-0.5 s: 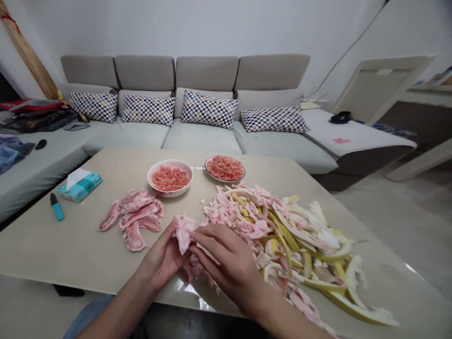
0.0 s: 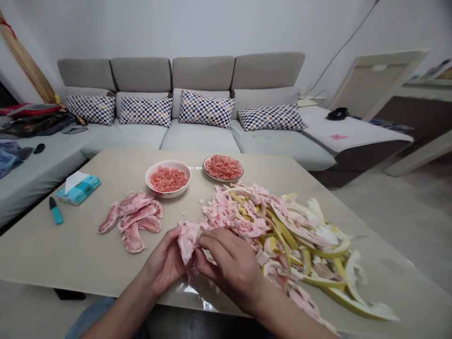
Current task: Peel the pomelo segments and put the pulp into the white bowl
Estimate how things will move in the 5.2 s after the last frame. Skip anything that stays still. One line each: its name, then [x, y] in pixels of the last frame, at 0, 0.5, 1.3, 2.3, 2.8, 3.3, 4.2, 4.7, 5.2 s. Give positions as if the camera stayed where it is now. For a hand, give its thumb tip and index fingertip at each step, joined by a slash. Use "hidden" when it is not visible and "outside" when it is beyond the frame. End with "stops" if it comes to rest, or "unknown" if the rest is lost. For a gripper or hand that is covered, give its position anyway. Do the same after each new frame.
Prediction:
peeled pink pomelo chunk: [187, 242] [188, 249] [189, 260] [191, 248] [188, 241] [188, 238] [184, 246] [185, 244] [186, 239]
right hand: [201, 246]/[193, 244] [202, 233]/[195, 228] [201, 258]/[188, 248] [194, 274]/[184, 229] [190, 263]/[179, 231] [195, 254]/[187, 223] [192, 258]/[184, 233] [191, 251]/[185, 230] [196, 242]/[186, 225]

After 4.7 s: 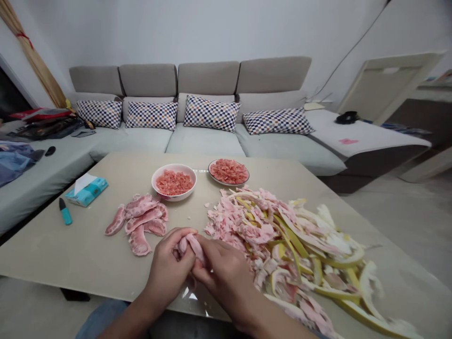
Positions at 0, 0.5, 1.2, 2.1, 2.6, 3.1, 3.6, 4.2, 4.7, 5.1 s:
peeled pink pomelo chunk: [192, 249] [193, 243] [199, 243] [202, 242] [199, 235] [189, 234] [191, 237] [192, 242] [195, 247] [196, 250]
left hand: [191, 248]/[195, 231] [198, 236]/[204, 244] [201, 240]/[205, 241] [206, 249]/[207, 242] [205, 241]/[196, 222] [199, 244]/[189, 227] [192, 247]/[185, 224] [189, 248]/[184, 218] [182, 242]/[180, 221] [179, 240]/[177, 216]
right hand: [198, 255]/[192, 234] [203, 246]/[194, 229] [205, 237]/[199, 228] [219, 245]/[206, 240] [208, 247]/[202, 239] [203, 254]/[203, 255] [207, 259]/[202, 255] [205, 247]/[195, 240] [208, 236]/[198, 236] [206, 236]/[200, 236]

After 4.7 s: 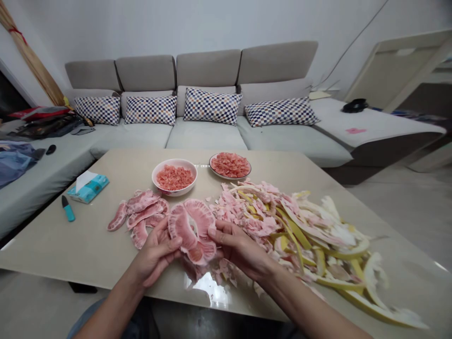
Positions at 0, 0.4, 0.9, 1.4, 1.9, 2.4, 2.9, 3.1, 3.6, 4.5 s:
peeled pink pomelo chunk: [196, 241] [198, 245] [192, 255] [192, 255] [192, 255] [192, 255] [192, 255] [190, 253] [188, 251] [188, 241]
pink pomelo segment: [180, 226] [179, 224] [172, 221] [131, 212] [128, 205] [124, 218] [116, 213] [112, 211] stops
pink pomelo segment: [202, 217] [203, 216] [210, 210] [237, 198] [184, 213] [131, 203] [126, 204] stops
left hand: [182, 237]/[180, 216] [180, 235]/[177, 211] [172, 231]/[165, 206] [131, 218]/[125, 203] [126, 204]/[117, 193] [118, 222]/[111, 211] unknown
right hand: [208, 230]/[199, 230] [206, 230]/[201, 230] [204, 223]/[205, 222] [230, 205]/[234, 205] [179, 221]/[182, 220] [133, 208]/[130, 207] [171, 232]/[174, 220] [187, 276]/[188, 245] [198, 251]/[191, 228] [197, 255]/[192, 217]

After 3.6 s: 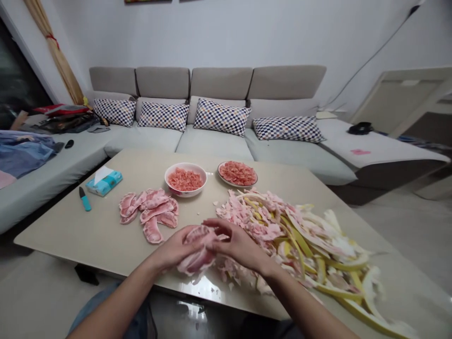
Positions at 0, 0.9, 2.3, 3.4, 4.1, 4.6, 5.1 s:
peeled pink pomelo chunk: [198, 247] [198, 237] [199, 250] [189, 245] [194, 259] [193, 263] [200, 280]
pink pomelo segment: hidden hidden hidden [198, 232] [208, 243] [203, 257] [207, 226]
left hand: [203, 240]/[206, 228] [203, 234]/[197, 215] [207, 243]/[202, 228] [194, 227]/[196, 234] [198, 236]/[203, 230] [202, 246]/[213, 266] [212, 262]/[224, 264]
right hand: [211, 244]/[204, 224] [210, 248]/[206, 214] [208, 263]/[203, 225] [205, 247]/[200, 221] [210, 247]/[200, 231] [225, 248]/[215, 221] [218, 236]/[218, 248]

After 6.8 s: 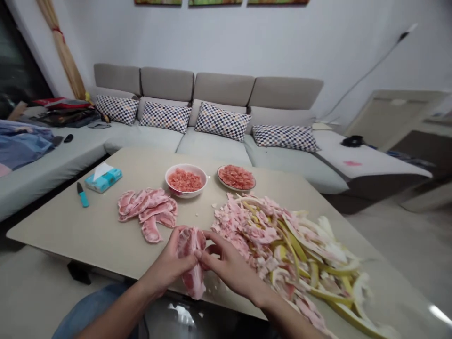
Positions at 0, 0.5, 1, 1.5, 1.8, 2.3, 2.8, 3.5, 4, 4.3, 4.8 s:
peeled pink pomelo chunk: [192, 259] [204, 249] [200, 252] [201, 257] [202, 256] [197, 253] [196, 246] [195, 239] [194, 240] [190, 229] [191, 237]
pink pomelo segment: hidden hidden hidden hidden hidden [203, 243] [204, 244] [209, 239] [205, 243] [199, 231] [207, 233]
left hand: [200, 253]/[193, 231] [213, 253]/[208, 230] [210, 249]/[202, 227] [207, 254]/[205, 237] [207, 254]/[205, 239] [204, 251]/[198, 235] [201, 253]/[199, 231] [205, 244]/[199, 224] [205, 245]/[199, 225] [197, 225]/[186, 206] [192, 226]/[186, 215]
right hand: [197, 252]/[193, 238] [212, 250]/[206, 229] [209, 246]/[205, 229] [208, 248]/[203, 237] [210, 252]/[203, 236] [209, 247]/[204, 234] [205, 248]/[202, 240] [206, 245]/[205, 236] [200, 252]/[201, 243] [202, 247]/[200, 239] [208, 239]/[203, 238]

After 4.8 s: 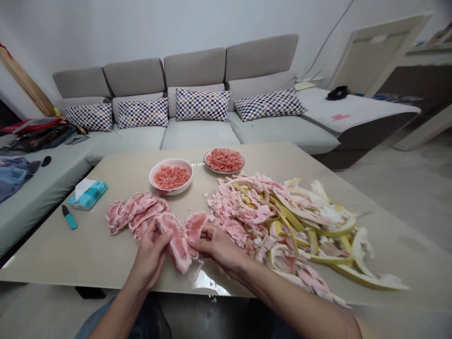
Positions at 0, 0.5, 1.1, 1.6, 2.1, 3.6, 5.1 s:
peeled pink pomelo chunk: [174, 240] [174, 244] [158, 287] [154, 278] [182, 257] [184, 251] [181, 248]
pink pomelo segment: [196, 229] [212, 210] [159, 207] [145, 206] stops
left hand: [172, 229]/[169, 217] [176, 237]/[169, 225] [167, 272]/[176, 250] [150, 243]/[170, 251] [173, 236]/[198, 283] [193, 273]/[191, 230] [185, 264]/[187, 233]
right hand: [188, 240]/[188, 238] [200, 216]/[204, 220] [156, 212]/[154, 213] [177, 282]/[158, 251] [189, 268]/[185, 253] [194, 251]/[189, 249] [207, 237]/[203, 238]

